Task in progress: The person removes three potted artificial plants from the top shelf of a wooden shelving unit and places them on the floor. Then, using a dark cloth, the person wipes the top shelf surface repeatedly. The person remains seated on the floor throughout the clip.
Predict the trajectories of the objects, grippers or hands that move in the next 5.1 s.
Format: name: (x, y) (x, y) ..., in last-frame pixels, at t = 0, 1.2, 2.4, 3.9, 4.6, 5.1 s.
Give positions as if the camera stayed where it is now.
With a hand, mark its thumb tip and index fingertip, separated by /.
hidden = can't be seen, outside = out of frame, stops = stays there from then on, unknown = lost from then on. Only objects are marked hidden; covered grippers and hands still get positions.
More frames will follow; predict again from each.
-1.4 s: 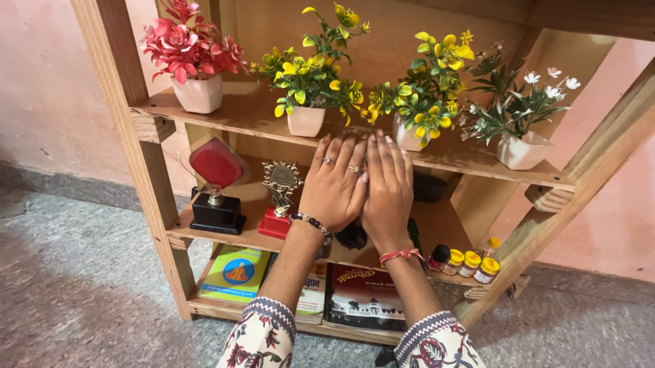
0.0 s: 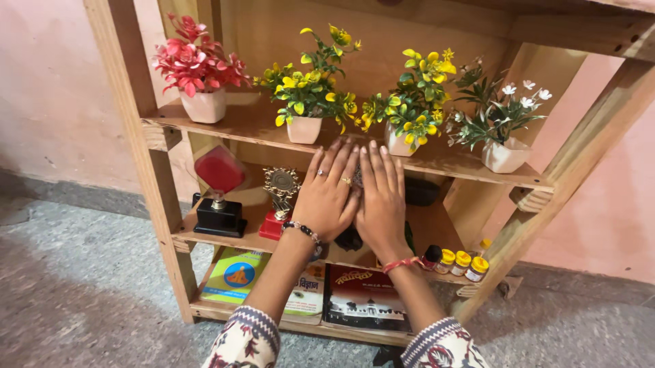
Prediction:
red artificial plant in white pot: (201, 74) (201, 74) (200, 105) (256, 342) stops
left hand: (358, 188)/(355, 146) (215, 112)/(149, 75) (194, 128)/(196, 117) (238, 353)/(255, 341) (233, 360)/(239, 362) (284, 201)/(254, 156)
right hand: (359, 187)/(364, 149) (214, 119)/(237, 76) (236, 154)/(238, 134) (287, 336)/(279, 340) (307, 343)/(296, 344) (325, 195)/(339, 167)

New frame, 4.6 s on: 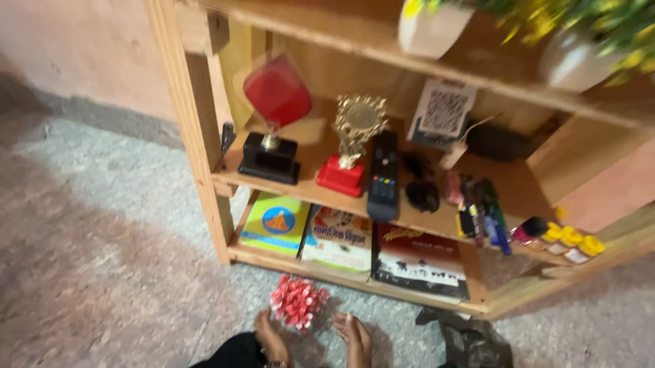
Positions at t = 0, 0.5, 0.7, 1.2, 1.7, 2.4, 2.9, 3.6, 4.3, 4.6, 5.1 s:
yellow artificial plant in white pot: (438, 18) (438, 18) (438, 18) outside (403, 203) (344, 324) (342, 329) (376, 361) stops
yellow artificial plant in white pot: (588, 39) (588, 39) (588, 39) (588, 39) (588, 39) (588, 39) (588, 39) (588, 39) (591, 39) (642, 78) (517, 261)
left hand: (265, 309)/(269, 310) (411, 156)/(361, 76) outside outside/(350, 4) (307, 242)/(357, 212) (308, 326)/(320, 321) (304, 328)/(315, 323) (551, 122)/(483, 63) (557, 1)/(558, 2) (599, 40)/(577, 22) (461, 259)/(455, 233)
right hand: (350, 306)/(335, 303) (459, 150)/(477, 106) (436, 83)/(473, 44) (435, 87)/(444, 41) (418, 281)/(408, 249) (368, 347)/(357, 340) (368, 339)/(356, 332) (620, 114)/outside (597, 91)/(597, 64) (632, 143)/(637, 118) (512, 308)/(503, 291)

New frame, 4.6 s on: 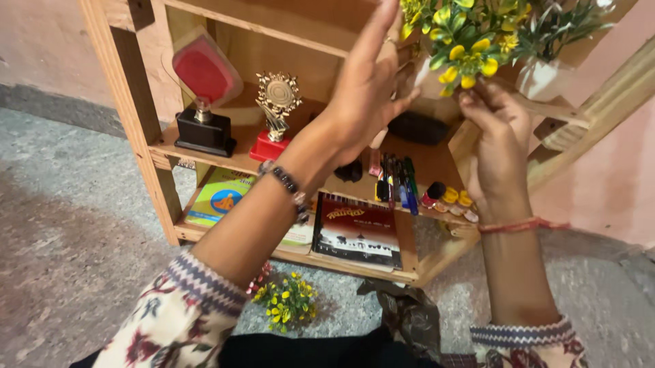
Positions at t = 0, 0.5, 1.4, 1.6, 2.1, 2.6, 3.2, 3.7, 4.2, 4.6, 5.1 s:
yellow artificial plant in white pot: (455, 46) (402, 207) (340, 296) (342, 300) (340, 308) (348, 317) stops
white-flowered artificial plant in white pot: (548, 43) (548, 43) (548, 43) (548, 43) (548, 43) (548, 43) (548, 43) (539, 60) (532, 57) (537, 58) (553, 68)
left hand: (387, 7)/(411, 4) (342, 196)/(359, 189) (333, 300)/(317, 292) (337, 306)/(320, 295) (331, 311)/(316, 302) (315, 311)/(316, 314) (572, 97)/(494, 42) (550, 52)/(490, 52) (551, 56)/(511, 50) (552, 70)/(520, 54) (564, 95)/(536, 74)
right hand: (467, 101)/(470, 81) (416, 257)/(413, 246) (355, 318)/(351, 313) (352, 321)/(346, 319) (351, 325)/(347, 319) (389, 310)/(390, 302) (560, 107)/(580, 96) (530, 103)/(568, 75) (535, 94)/(551, 84) (527, 98)/(559, 72) (523, 96)/(546, 66)

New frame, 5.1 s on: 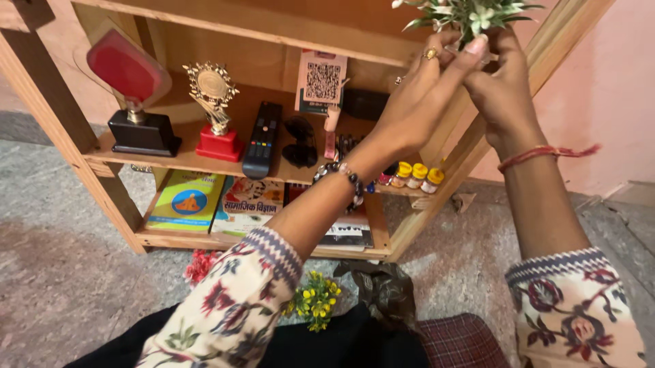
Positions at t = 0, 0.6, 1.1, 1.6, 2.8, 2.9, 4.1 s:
white-flowered artificial plant in white pot: (470, 22) (387, 233) (355, 282) stops
dark patterned cloth: (384, 291) (384, 291) (384, 291) (384, 291) (458, 290) (464, 288) (442, 68)
left hand: (472, 48)/(456, 31) (369, 265)/(368, 257) (361, 301)/(344, 301) (361, 313)/(345, 305) (365, 324)/(346, 312) (366, 326)/(346, 313) (319, 43)/(306, 2)
right hand: (448, 55)/(467, 21) (374, 269)/(378, 264) (355, 298)/(354, 292) (357, 305)/(359, 293) (455, 279)/(500, 290) (459, 275)/(506, 287) (423, 64)/(440, 51)

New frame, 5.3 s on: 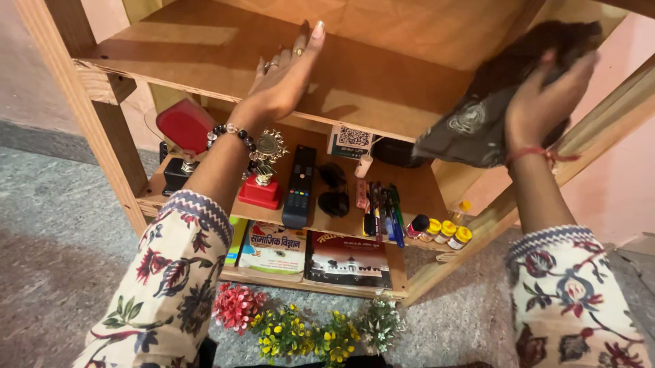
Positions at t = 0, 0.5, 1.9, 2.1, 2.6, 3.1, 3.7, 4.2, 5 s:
dark patterned cloth: (507, 97) (431, 125) (496, 120) (487, 115) (305, 84) (308, 50) (331, 39) (487, 91) (314, 62)
left hand: (320, 39)/(296, 26) (323, 40)/(305, 26) (340, 97)/(311, 77) (340, 95)/(313, 68) (280, 10)/(295, 69) (300, 54)/(285, 26) (310, 81)/(299, 44) (308, 64)/(281, 38) (308, 45)/(277, 21)
right hand: (540, 60)/(553, 61) (415, 111)/(428, 114) (471, 117)/(488, 121) (473, 108)/(468, 115) (279, 101)/(281, 78) (280, 69)/(281, 47) (321, 63)/(314, 44) (468, 103)/(473, 96) (289, 86)/(286, 57)

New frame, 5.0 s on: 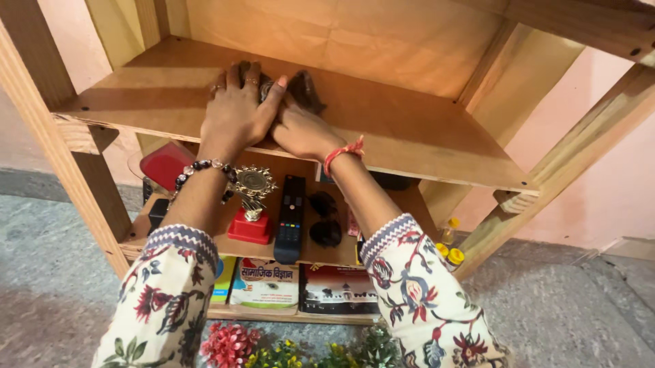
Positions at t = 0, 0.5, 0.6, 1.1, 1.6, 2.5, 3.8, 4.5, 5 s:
dark patterned cloth: (293, 95) (323, 111) (370, 115) (480, 141) (311, 114) (330, 111) (256, 112) (145, 66) (155, 51)
left hand: (285, 81)/(253, 57) (278, 102)/(277, 91) (278, 111)/(275, 96) (281, 105)/(264, 88) (289, 86)/(272, 64) (305, 117)/(293, 76) (269, 147)/(253, 134) (180, 97)/(168, 72) (193, 84)/(175, 55)
right hand: (268, 120)/(265, 89) (330, 131)/(320, 95) (374, 130)/(360, 112) (461, 137)/(473, 123) (278, 128)/(282, 110) (306, 124)/(304, 104) (344, 96)/(336, 100) (343, 87)/(331, 102) (297, 129)/(301, 115)

